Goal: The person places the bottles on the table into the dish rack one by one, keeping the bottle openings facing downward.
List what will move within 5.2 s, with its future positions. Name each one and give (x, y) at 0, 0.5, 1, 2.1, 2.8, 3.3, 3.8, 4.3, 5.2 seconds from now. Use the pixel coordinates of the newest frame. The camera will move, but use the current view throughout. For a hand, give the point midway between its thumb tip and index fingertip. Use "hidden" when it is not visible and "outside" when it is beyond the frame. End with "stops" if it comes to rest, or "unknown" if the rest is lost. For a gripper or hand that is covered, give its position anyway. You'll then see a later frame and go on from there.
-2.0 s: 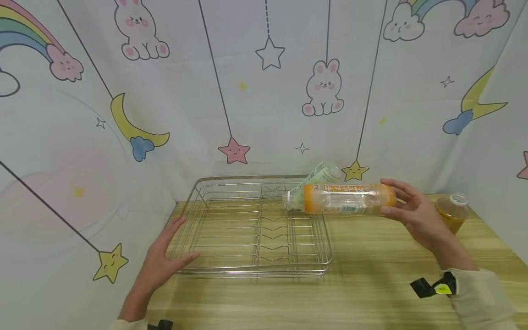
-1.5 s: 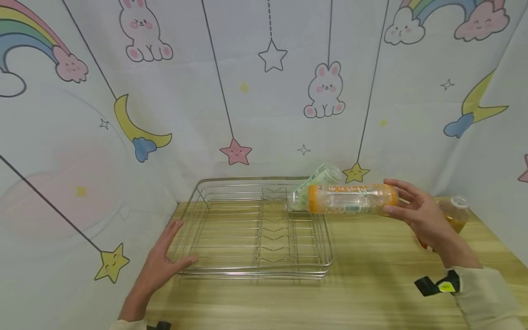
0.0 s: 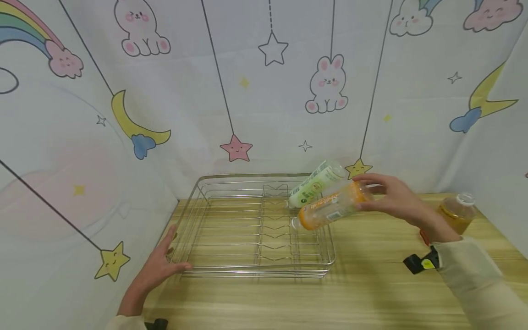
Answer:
clear bottle with orange label: (331, 205) (324, 207) (321, 209) stops
right hand: (347, 192) (332, 194) (328, 197) (329, 201) (381, 188) (426, 187) (453, 195) (449, 210) (441, 225)

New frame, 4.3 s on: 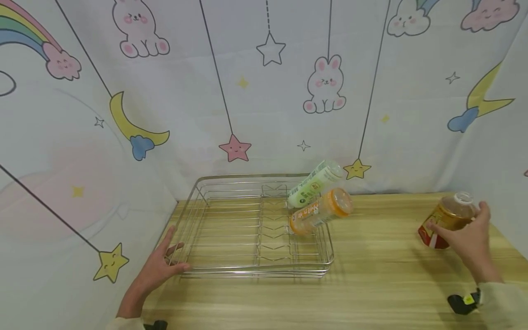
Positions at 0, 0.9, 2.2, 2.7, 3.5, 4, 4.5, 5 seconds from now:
bottle with red and gold label: (446, 221) (446, 220) (432, 215) (417, 213) (392, 215) (374, 217) (356, 218) (337, 219)
left hand: (179, 241) (179, 241) (179, 240) (178, 241) (178, 240) (183, 235) (198, 236) (214, 238)
right hand: (447, 209) (439, 224) (419, 214) (408, 212) (383, 213) (370, 216) (352, 215) (332, 218)

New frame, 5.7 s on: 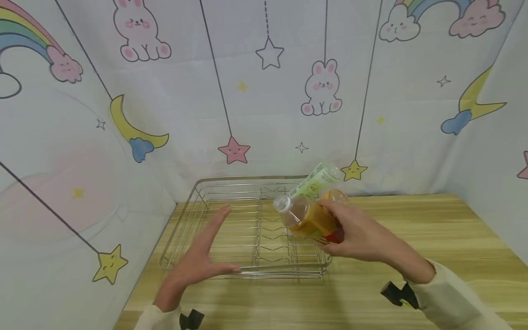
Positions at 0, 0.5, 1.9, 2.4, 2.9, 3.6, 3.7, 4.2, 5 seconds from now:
bottle with red and gold label: (310, 219) (297, 229) (285, 244) (291, 241) (288, 239) (288, 238) (288, 238) (296, 233) (320, 223)
left hand: (232, 235) (245, 236) (269, 244) (265, 242) (260, 240) (258, 239) (258, 239) (249, 236) (200, 228)
right hand: (311, 227) (306, 231) (294, 239) (297, 236) (317, 230) (312, 232) (313, 232) (321, 227) (344, 216)

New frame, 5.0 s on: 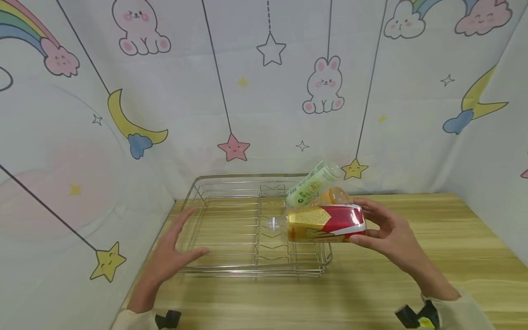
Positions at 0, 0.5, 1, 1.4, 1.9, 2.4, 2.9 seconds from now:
bottle with red and gold label: (321, 223) (331, 220) (331, 229) (328, 235) (325, 239) (319, 240) (317, 242)
left hand: (199, 226) (187, 232) (182, 239) stops
right hand: (345, 216) (354, 214) (347, 221) (338, 226) (333, 228) (320, 231) (317, 234)

